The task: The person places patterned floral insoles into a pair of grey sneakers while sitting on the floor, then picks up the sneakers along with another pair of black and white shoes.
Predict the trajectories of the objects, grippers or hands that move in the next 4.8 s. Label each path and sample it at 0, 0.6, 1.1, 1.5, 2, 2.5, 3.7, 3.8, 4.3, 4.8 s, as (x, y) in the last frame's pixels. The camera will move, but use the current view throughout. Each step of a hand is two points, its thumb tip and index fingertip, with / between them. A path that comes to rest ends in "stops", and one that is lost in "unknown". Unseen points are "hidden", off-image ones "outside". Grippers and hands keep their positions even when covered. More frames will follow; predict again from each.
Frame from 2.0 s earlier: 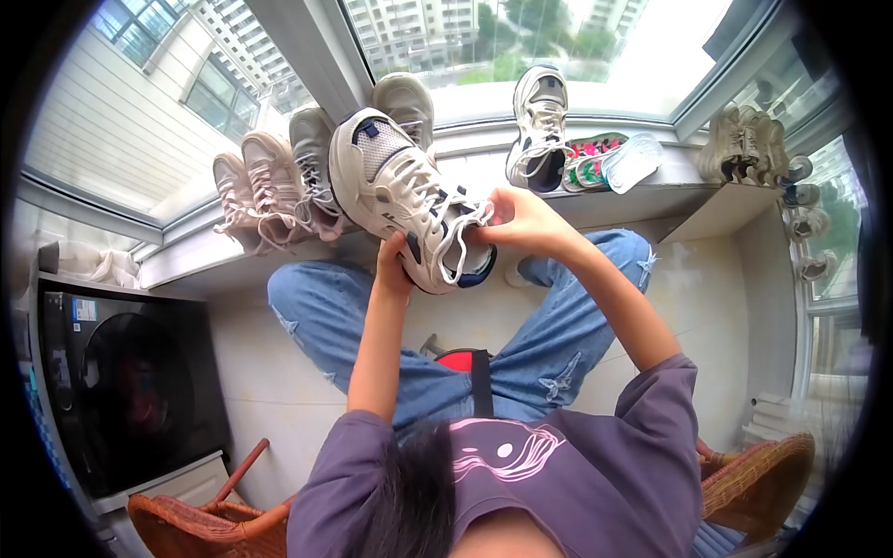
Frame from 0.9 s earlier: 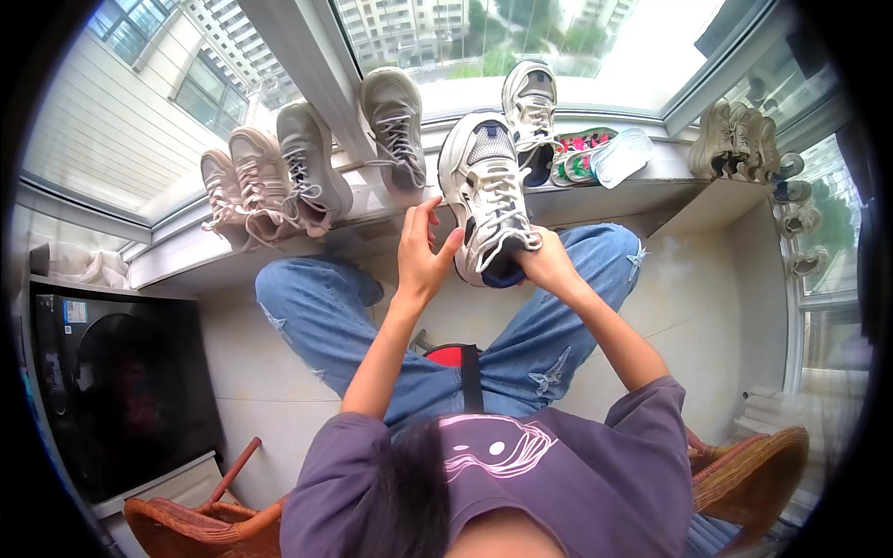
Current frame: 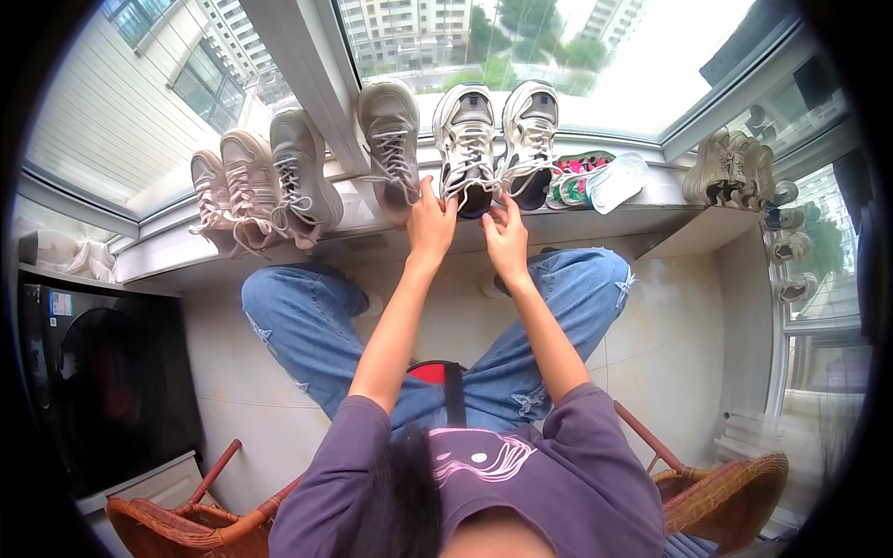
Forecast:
green-edged floral insole: (575, 166) (575, 166) (575, 166) (575, 166) (575, 166) (575, 166) (619, 144) (612, 138) (575, 163) (502, 207)
green-edged floral insole: hidden hidden hidden hidden hidden hidden (662, 133) (662, 124) (635, 124) (534, 148)
white insole with blue edge: (618, 183) (622, 181) (638, 182) (640, 200) (630, 203) (624, 199) (632, 194) (628, 189) (620, 170) (610, 170)
teal-edged patterned insole: (572, 191) (572, 191) (598, 175) (604, 179) (603, 178) (603, 176) (569, 182) stops
left hand: (452, 196)/(434, 180) (582, 204)/(585, 178) (600, 197)/(601, 181) (585, 185)/(583, 165) (582, 181)/(578, 169) (576, 196)/(581, 189) (620, 172)/(600, 151) (618, 167)/(597, 151) (568, 177)/(568, 175) (476, 231)/(495, 217)
right hand: (489, 213)/(502, 196) (608, 197)/(619, 209) (616, 194)/(608, 195) (620, 202)/(612, 195) (614, 209)/(605, 203) (608, 202)/(597, 197) (609, 189)/(609, 189) (599, 185)/(602, 187) (620, 182)/(632, 194) (502, 234)/(511, 217)

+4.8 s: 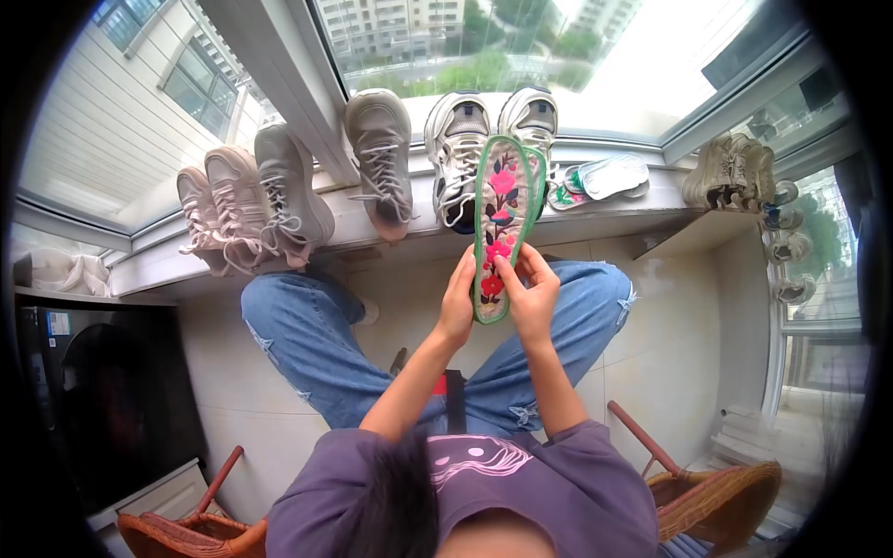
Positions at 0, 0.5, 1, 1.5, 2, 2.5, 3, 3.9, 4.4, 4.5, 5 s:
grey sneaker with pink lining: (380, 160) (380, 160) (380, 160) (331, 219) (281, 267) (292, 262) (310, 289) (336, 326) (344, 320) (349, 320) (335, 327)
green-edged floral insole: (498, 226) (441, 259) (446, 250) (426, 241) (365, 180) (334, 257) (325, 321) (319, 338) (318, 347) (305, 356) (323, 346)
green-edged floral insole: (534, 181) (405, 228) (412, 225) (395, 224) (344, 176) (304, 205) stops
left hand: (471, 255)/(491, 239) (432, 266)/(439, 258) (386, 245)/(370, 238) (339, 271)/(332, 250) (293, 319)/(286, 301) (305, 308)/(289, 297) unknown
right hand: (498, 259)/(507, 238) (456, 284)/(461, 272) (457, 282)/(457, 274) (438, 267)/(440, 260) (390, 194)/(389, 188) (399, 257)/(393, 248) (410, 299)/(403, 293) (391, 326)/(383, 325) (385, 315)/(384, 300) (393, 301)/(392, 286) (408, 276)/(393, 280)

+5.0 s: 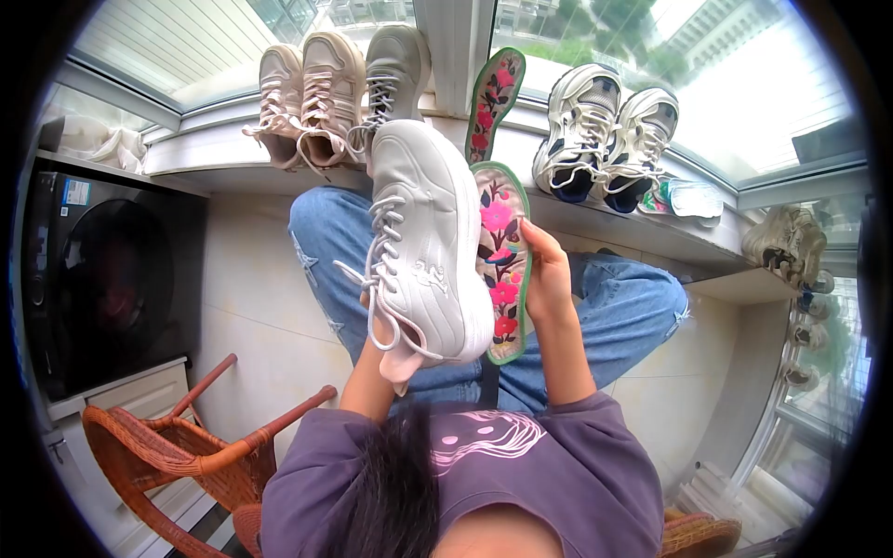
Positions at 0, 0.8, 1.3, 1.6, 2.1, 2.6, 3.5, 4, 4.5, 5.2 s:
grey sneaker with pink lining: (423, 251) hidden hidden (395, 214) (404, 220) (409, 226) (426, 235) (434, 213) stops
green-edged floral insole: (501, 258) (494, 241) (506, 219) (516, 207) (517, 203) (528, 163) (537, 125) (528, 124) (519, 129) (519, 98)
right hand: (525, 220)/(508, 219) (512, 221)/(496, 219) (513, 254)/(495, 233) (519, 242)/(506, 220) (526, 238)/(511, 218) unknown

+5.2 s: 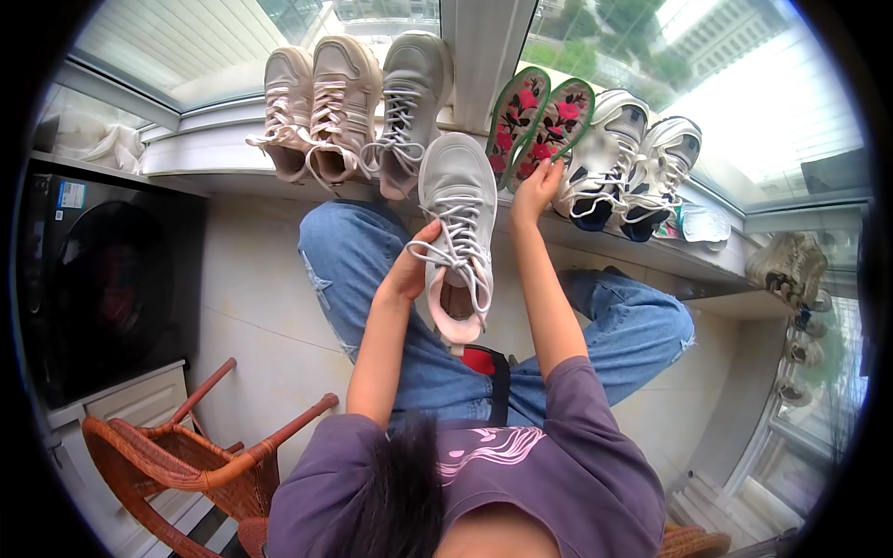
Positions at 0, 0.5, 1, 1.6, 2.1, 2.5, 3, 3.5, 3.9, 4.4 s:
green-edged floral insole: (515, 126) (515, 126) (515, 126) (513, 128) (510, 165) (513, 177) (514, 159) (506, 127) (506, 148) (514, 125)
right hand: (548, 159)/(548, 154) (547, 159)/(550, 154) (533, 172)/(555, 164) (521, 137)/(525, 134) (525, 172)/(524, 167) (531, 180)/(529, 175) (524, 172)/(522, 166) (515, 140)/(518, 135) (507, 165)/(518, 156) (526, 144)/(529, 135)

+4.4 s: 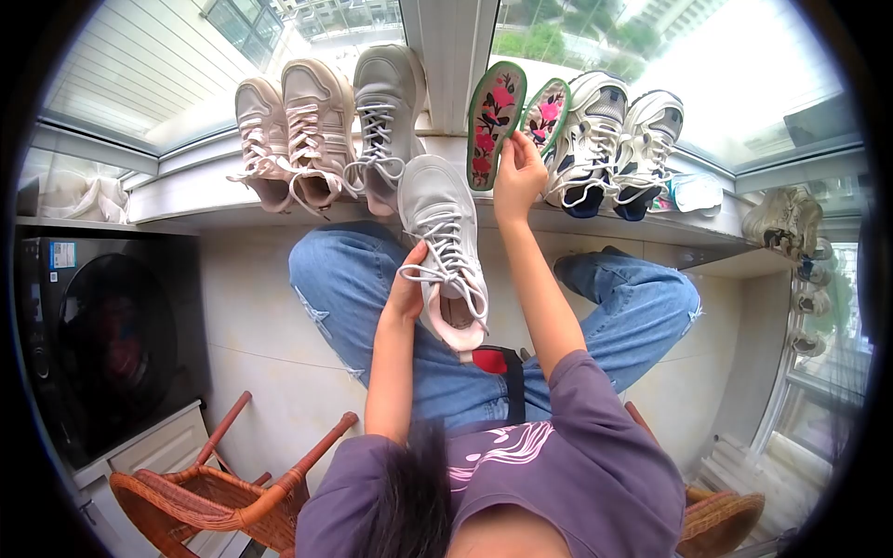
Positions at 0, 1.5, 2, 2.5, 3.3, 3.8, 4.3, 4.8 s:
grey sneaker with pink lining: (442, 251) (442, 250) (425, 215) (439, 213) (444, 216) (467, 210) (477, 228) (447, 212)
green-edged floral insole: (546, 119) (529, 238) (602, 355) (670, 342) (629, 317) (709, 354) (750, 332) (682, 331)
left hand: (418, 241)/(447, 240) (413, 238)/(441, 234) (401, 226)/(438, 202) (427, 223)/(437, 201) (460, 251)/(451, 209) (488, 273)/(498, 217) (479, 259)/(493, 198) (463, 250)/(474, 202)
right hand: (508, 141)/(509, 131) (534, 241)/(542, 236) (581, 325)/(579, 308) (586, 312)/(559, 274) (539, 318)/(527, 268) (610, 333)/(566, 265) (670, 324)/(633, 256) (609, 330)/(632, 252)

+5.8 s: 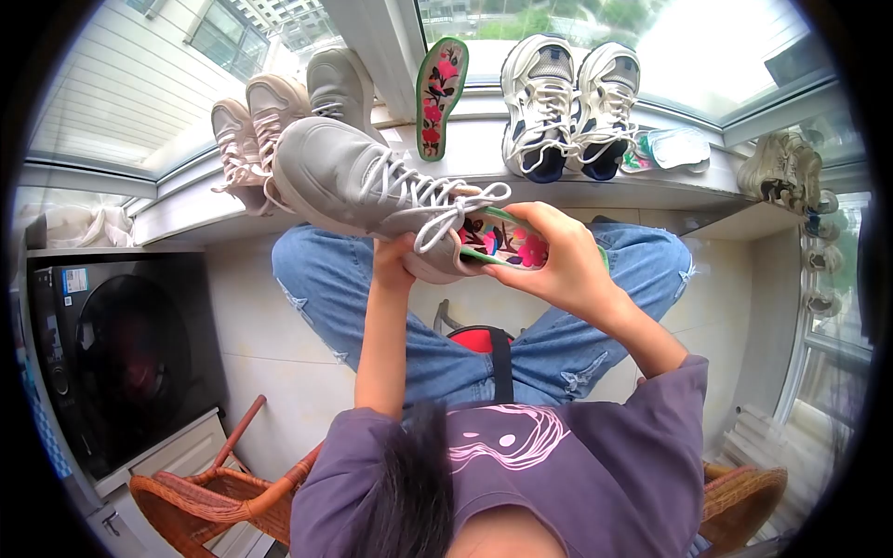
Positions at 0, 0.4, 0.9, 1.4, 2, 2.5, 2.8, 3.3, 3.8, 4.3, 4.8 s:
grey sneaker with pink lining: (380, 191) (390, 192) (399, 195) (403, 204) (386, 198) (409, 190) (460, 180) (486, 231) (490, 176) (474, 163) (468, 165)
green-edged floral insole: (509, 241) (502, 250) (509, 258) (501, 259) (499, 245) (598, 163) (510, 145) (488, 147) (526, 118) (568, 166) (611, 180)
left hand: (410, 237)/(416, 193) (419, 238)/(426, 187) (404, 237)/(432, 187) (406, 242)/(423, 206) (399, 240)/(415, 196) (396, 219)/(426, 181) (402, 181)/(387, 159) (470, 185)/(472, 178) (473, 165)/(477, 146) (475, 159)/(456, 152) (504, 160)/(490, 142)
right hand: (500, 266)/(515, 211) (520, 277)/(530, 236) (528, 287)/(540, 250) (513, 277)/(517, 245) (488, 267)/(499, 212) (545, 233)/(556, 203) (522, 206)/(532, 177) (514, 203)/(526, 173) (538, 188)/(555, 159) (603, 220)/(618, 144) (626, 197)/(622, 174)

